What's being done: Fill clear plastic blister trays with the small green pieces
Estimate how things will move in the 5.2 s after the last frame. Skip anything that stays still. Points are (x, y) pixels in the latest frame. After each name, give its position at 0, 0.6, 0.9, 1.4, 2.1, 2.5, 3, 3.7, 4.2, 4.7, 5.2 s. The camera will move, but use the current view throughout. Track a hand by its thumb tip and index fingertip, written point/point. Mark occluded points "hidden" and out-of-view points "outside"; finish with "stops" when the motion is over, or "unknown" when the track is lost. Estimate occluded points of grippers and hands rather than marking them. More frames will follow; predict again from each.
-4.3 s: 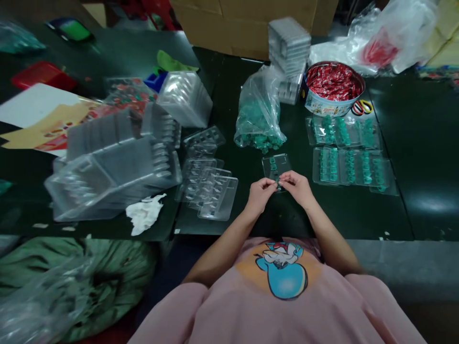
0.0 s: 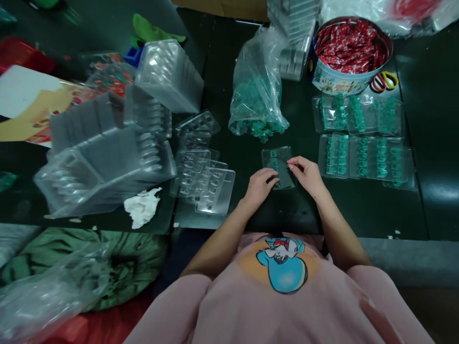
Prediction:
small green plastic piece: hidden hidden (266, 138) (259, 145) (271, 167) (269, 171) (273, 172) (280, 183) (282, 185) stops
left hand: (279, 179)/(280, 176) (278, 179)/(280, 175) (268, 170)/(270, 165) (258, 161)/(257, 154) (267, 167)/(268, 165) (266, 172)/(269, 170) (270, 173)/(269, 167) (277, 185)/(281, 179) (282, 188)/(285, 181) (282, 192)/(283, 184) (280, 191)/(281, 185)
right hand: (290, 166)/(287, 165) (263, 138)/(258, 131) (268, 141)/(263, 134) (262, 147)/(259, 142) (272, 166)/(268, 165) (268, 175)/(274, 173) (275, 169)/(281, 169) (282, 185)/(285, 184) (295, 180)/(292, 180) (296, 180)/(293, 181) (288, 185)/(284, 184)

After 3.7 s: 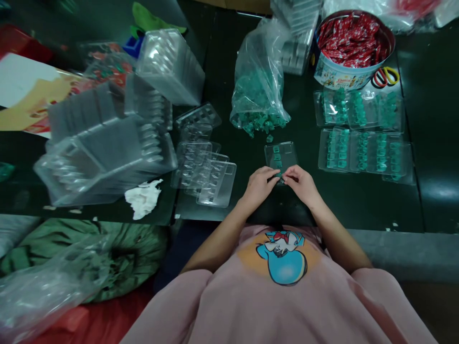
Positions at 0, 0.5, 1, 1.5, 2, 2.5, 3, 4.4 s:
left hand: (277, 178)/(282, 172) (283, 181)/(286, 174) (283, 185)/(283, 178) (281, 185)/(282, 178) (277, 182)/(280, 184) (272, 179)/(270, 170) (273, 173)/(271, 162) (245, 194)/(245, 182)
right hand: (283, 178)/(286, 177) (296, 173)/(293, 173) (296, 174)/(294, 174) (289, 178)/(285, 177) (280, 184)/(279, 179) (297, 171)/(292, 164) (300, 172)/(301, 161) (254, 180)/(246, 176)

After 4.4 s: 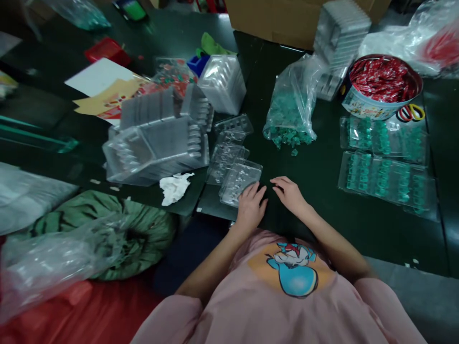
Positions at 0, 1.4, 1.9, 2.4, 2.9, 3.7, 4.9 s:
clear plastic blister tray: (240, 183) (302, 182) (306, 179) stops
clear plastic blister tray: hidden (269, 171) (270, 166) (275, 182) (276, 206) (267, 215) (268, 217)
left hand: (265, 199)/(267, 187) (280, 197)/(288, 195) (282, 196)/(287, 189) (272, 179)/(271, 178) (277, 195)/(270, 195) (276, 205)/(269, 204) (278, 204)/(274, 207)
right hand: (276, 187)/(269, 181) (315, 163)/(313, 157) (283, 165)/(282, 152) (280, 183)/(276, 173) (275, 200)/(271, 188) (276, 209)/(272, 197) (273, 200)/(269, 193)

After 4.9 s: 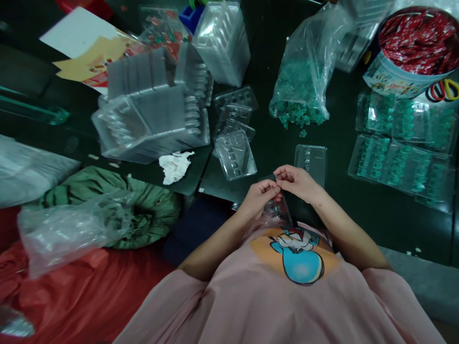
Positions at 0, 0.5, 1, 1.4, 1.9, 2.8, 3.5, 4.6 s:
clear plastic blister tray: (275, 203) (274, 202) (272, 197) (308, 164) (298, 182) (299, 153) stops
left hand: (283, 188)/(279, 191) (283, 187)/(279, 191) (278, 189)/(275, 193) (220, 108)/(220, 113) (268, 138)/(269, 129) (286, 143)/(289, 140) (296, 141)/(293, 136) (294, 147)/(294, 137)
right hand: (277, 184)/(273, 177) (278, 185)/(274, 176) (293, 178)/(285, 169) (334, 153)/(337, 144) (304, 173)/(303, 166) (303, 135)/(296, 135) (299, 138)/(296, 137) (294, 136)/(299, 139)

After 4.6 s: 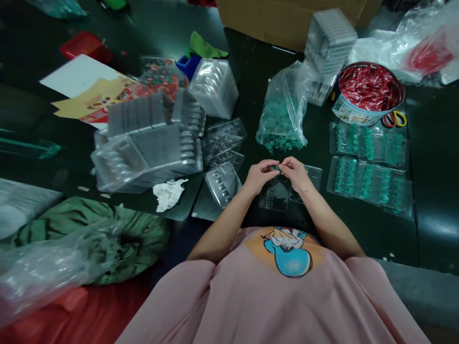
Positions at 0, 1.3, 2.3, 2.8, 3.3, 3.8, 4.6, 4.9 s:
small green plastic piece: hidden hidden (287, 150) (286, 163) (285, 167) (285, 165) (283, 177) (285, 180)
left hand: (279, 173)/(278, 164) (271, 175)/(277, 172) (277, 172)/(279, 169) (284, 165)/(285, 160) (284, 166)/(283, 164) (284, 170)/(283, 170) (283, 179)/(280, 174) (284, 183)/(281, 175)
right hand: (278, 164)/(283, 166) (288, 171)/(287, 172) (292, 155)/(287, 149) (285, 165)/(283, 164) (287, 166)/(287, 164) (285, 167)/(284, 166) (283, 179)/(286, 181) (284, 182)/(287, 183)

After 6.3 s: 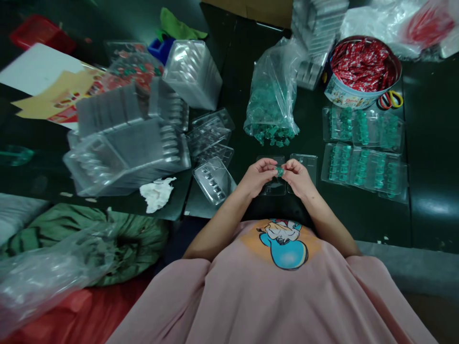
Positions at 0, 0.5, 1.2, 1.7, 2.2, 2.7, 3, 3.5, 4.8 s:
small green plastic piece: hidden hidden hidden hidden hidden (285, 141) (285, 143) (289, 154) (305, 157)
left hand: (279, 173)/(276, 165) (276, 170)/(271, 162) (276, 173)/(272, 163) (139, 57)/(131, 59) (157, 65)/(164, 71) (267, 164)/(272, 159) (267, 165)/(272, 159) (289, 159)/(292, 155) (301, 159)/(307, 153)
right hand: (281, 172)/(289, 169) (278, 171)/(281, 168) (278, 172)/(289, 171) (283, 172)/(287, 171) (302, 164)/(302, 165) (286, 147)/(280, 141) (287, 147)/(282, 144) (290, 155)/(288, 150) (311, 161)/(307, 155)

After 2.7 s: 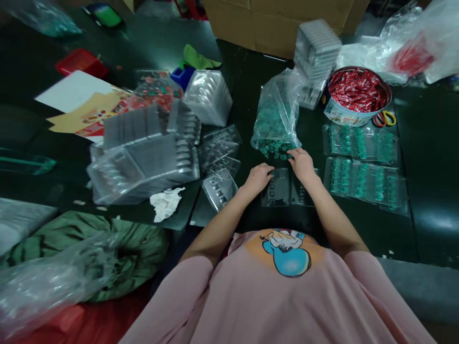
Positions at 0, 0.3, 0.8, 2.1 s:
small green plastic piece: (289, 155) (289, 156) (293, 167) (308, 169)
left hand: (272, 175)/(276, 171) (272, 176)/(276, 171) (293, 171)/(296, 167) (304, 172)/(310, 166)
right hand: (289, 160)/(284, 155) (291, 160)/(286, 157) (294, 168)/(292, 163) (313, 173)/(310, 168)

